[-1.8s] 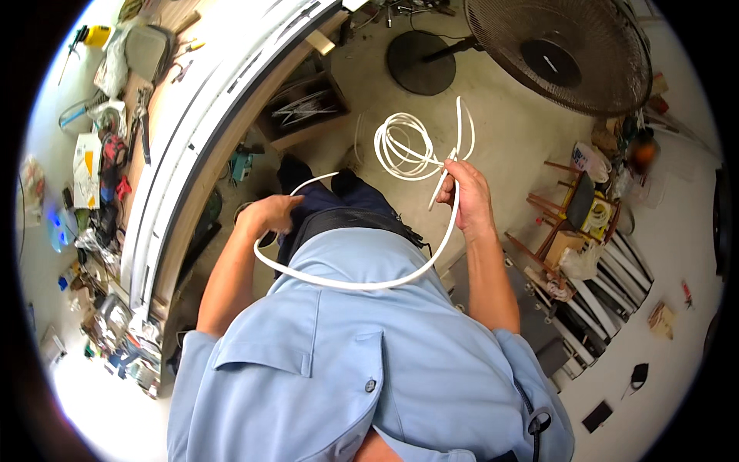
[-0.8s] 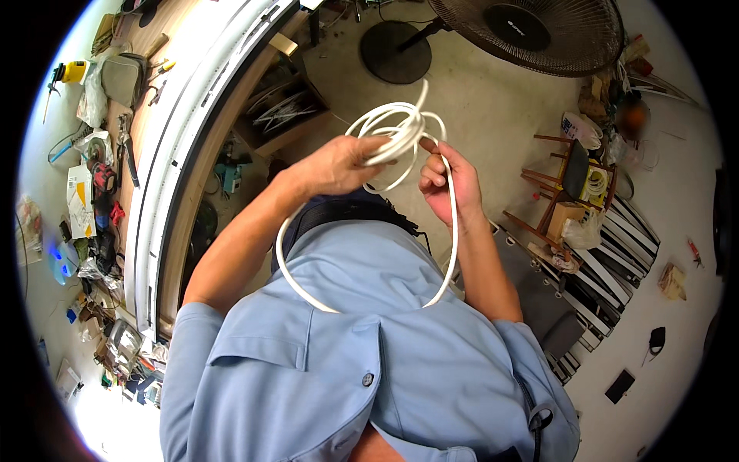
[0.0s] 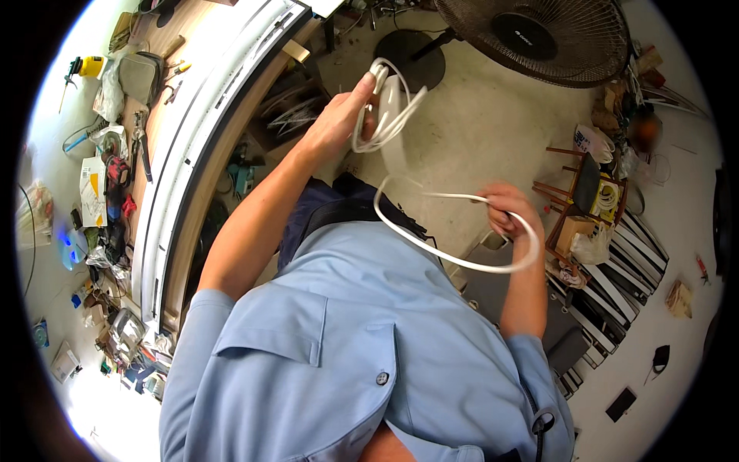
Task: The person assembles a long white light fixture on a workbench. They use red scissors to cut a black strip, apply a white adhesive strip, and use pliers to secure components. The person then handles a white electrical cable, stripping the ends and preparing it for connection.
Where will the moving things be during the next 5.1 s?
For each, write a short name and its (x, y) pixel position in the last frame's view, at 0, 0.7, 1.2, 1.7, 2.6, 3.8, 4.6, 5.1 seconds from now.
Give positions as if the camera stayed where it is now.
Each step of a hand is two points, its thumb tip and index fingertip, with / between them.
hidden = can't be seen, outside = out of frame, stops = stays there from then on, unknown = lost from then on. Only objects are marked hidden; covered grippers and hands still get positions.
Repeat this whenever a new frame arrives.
white electrical cable: (390, 129) (394, 120) (361, 137) (385, 133) (379, 147) (434, 217) (376, 172) (327, 101)
left hand: (376, 80)/(387, 112) (371, 96)/(378, 118) (350, 97)/(361, 106) (350, 97)/(359, 103) (363, 148)/(363, 152) (430, 196)/(436, 172) (183, 102)/(202, 94) (355, 116)/(366, 122)
right hand: (491, 196)/(475, 197) (592, 265)/(594, 249) (588, 339)/(588, 343) (557, 389)/(549, 392) (549, 366)/(536, 367) (496, 238)/(494, 233) (448, 199)/(453, 204) (401, 116)/(396, 111)

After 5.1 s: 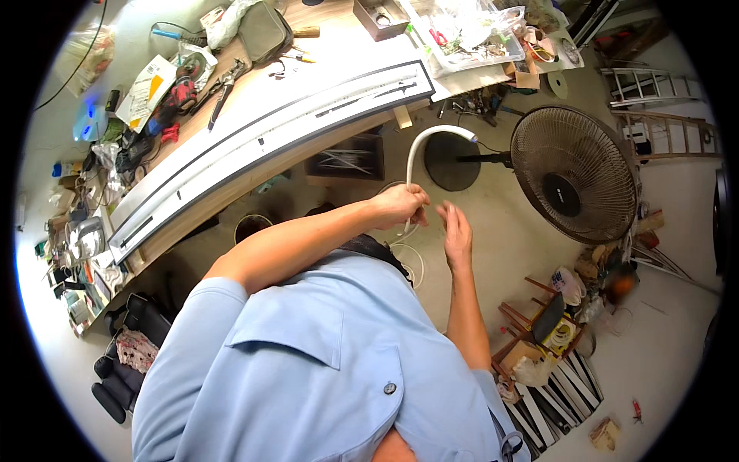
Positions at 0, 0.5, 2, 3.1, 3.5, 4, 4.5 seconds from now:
white electrical cable: (410, 173) (458, 144) (430, 131) (444, 121) (441, 136) (416, 146) (413, 149)
left hand: (425, 197)/(428, 205) (411, 176)/(413, 165) (398, 86)/(379, 87) (389, 74)/(379, 81) (373, 69)/(366, 76) (316, 70)/(315, 80) (327, 51)/(322, 66)
right hand: (452, 213)/(446, 206) (460, 150)/(452, 151) (416, 106)/(424, 116) (461, 150)/(456, 150) (427, 115)/(427, 117) (424, 105)/(431, 103) (435, 124)/(437, 128)

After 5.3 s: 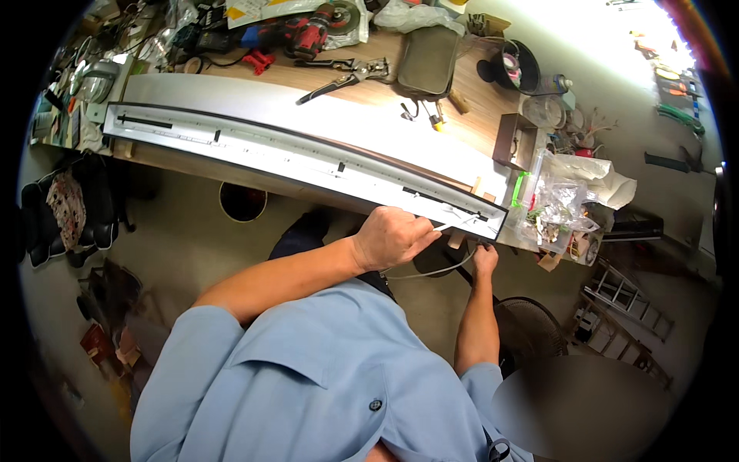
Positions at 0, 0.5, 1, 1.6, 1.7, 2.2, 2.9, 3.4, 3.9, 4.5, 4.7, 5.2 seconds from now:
white electrical cable: (462, 260) (411, 242) (412, 249) (429, 233) (434, 241) (463, 257) (447, 242) (436, 239) (444, 236) (431, 229) (427, 225) (425, 234)
black-handled wire stripper: (352, 73) (352, 73) (371, 73) (465, 351) (456, 355) (458, 357) (452, 313) (433, 298) (438, 297) (473, 321) (477, 316) (513, 373)
left hand: (433, 234)/(420, 234) (394, 250)/(388, 252) (401, 257)/(407, 259) (433, 254)/(431, 245) (441, 248)/(435, 250) (463, 256)/(462, 259) (453, 258)/(452, 256) (441, 253)/(441, 253) (451, 252)/(449, 253) (440, 240)/(438, 243) (432, 240)/(432, 243) (433, 238)/(432, 236)
right hand: (485, 243)/(487, 244) (351, 87)/(358, 103) (371, 69)/(371, 74) (445, 365)/(447, 356) (436, 369)/(438, 360) (442, 361)/(436, 344) (435, 319)/(424, 297) (414, 303)/(393, 286) (408, 294)/(401, 275) (447, 316)/(457, 293) (446, 304)/(458, 285) (445, 366)/(477, 329)

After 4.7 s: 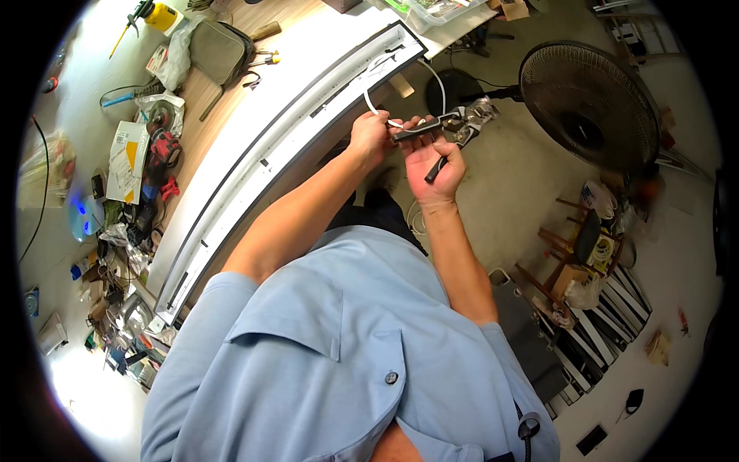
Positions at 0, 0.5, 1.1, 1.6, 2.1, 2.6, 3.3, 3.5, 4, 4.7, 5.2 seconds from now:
white electrical cable: (372, 109) (383, 115) (426, 123) (426, 123) (426, 123) (426, 123) (355, 124) (351, 112) (411, 63) (397, 54) (383, 59)
black-handled wire stripper: (460, 125) (527, 145) (362, 170) (331, 212) (365, 147) (227, 162) (203, 117) stops
small white piece of cable sheath: hidden hidden (357, 197) (304, 259) hidden hidden hidden hidden hidden hidden hidden
left hand: (385, 113)/(389, 115) (383, 111)/(384, 110) (356, 211)/(372, 192) (300, 268)/(300, 258) (278, 257)/(289, 255) (244, 151)/(253, 146) (215, 124)/(190, 122) (216, 116)/(199, 114) (398, 79)/(403, 65) (397, 65)/(402, 66) (385, 70)/(383, 68)
right hand: (440, 145)/(430, 118) (468, 210)/(462, 139) (396, 225)/(357, 193) (384, 246)/(337, 215) (402, 198)/(368, 155) (272, 207)/(257, 157) (377, 152)/(374, 159) (379, 141)/(378, 152) (421, 50)/(422, 85) (409, 60)/(405, 62) (397, 56)/(393, 56)

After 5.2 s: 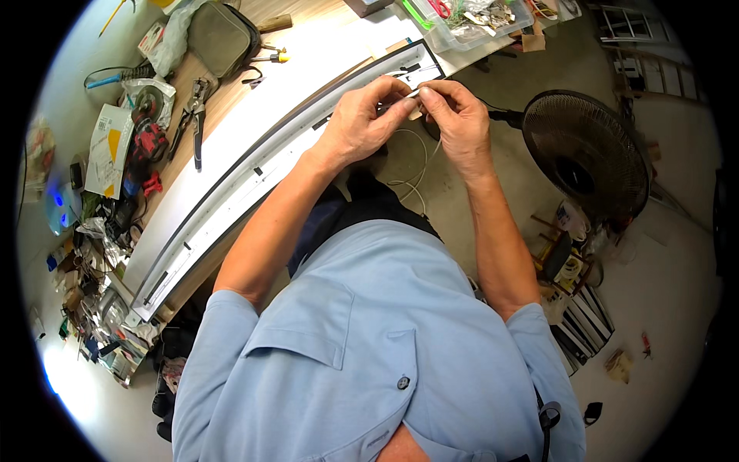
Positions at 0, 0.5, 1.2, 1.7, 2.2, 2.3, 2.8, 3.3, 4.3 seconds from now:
white electrical cable: (412, 94) (395, 98) (368, 94) (372, 123) (372, 130) (375, 129) (387, 123) (390, 121) (385, 124)
left hand: (409, 103)/(406, 98) (389, 107)/(387, 99) (368, 118)/(368, 116) (359, 125)/(372, 126) (381, 142)/(387, 141) (386, 141)/(392, 144) (394, 137)/(408, 147) (394, 139)/(402, 147) (395, 144)/(410, 149)
right hand: (426, 91)/(419, 87) (406, 96)/(400, 95) (385, 109)/(376, 107) (397, 131)/(395, 127) (395, 163)/(396, 157) (395, 162)/(398, 162) (407, 148)/(390, 166) (410, 148)/(393, 167) (411, 140)/(398, 165)

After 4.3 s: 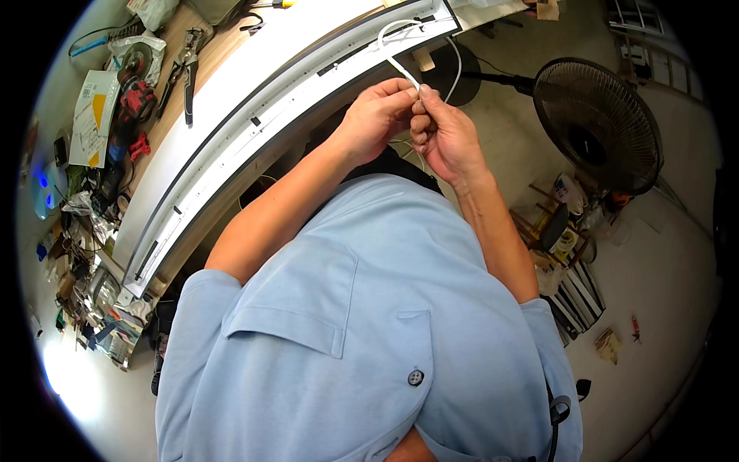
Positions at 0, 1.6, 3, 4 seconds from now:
white electrical cable: (401, 69) (378, 80) (390, 74) (395, 74)
left hand: (414, 88)/(428, 95) (381, 104)/(393, 109) (392, 107)/(394, 114) (400, 116)/(392, 119)
right hand: (432, 85)/(416, 111) (396, 95)/(393, 103) (402, 97)/(398, 108) (411, 97)/(410, 103)

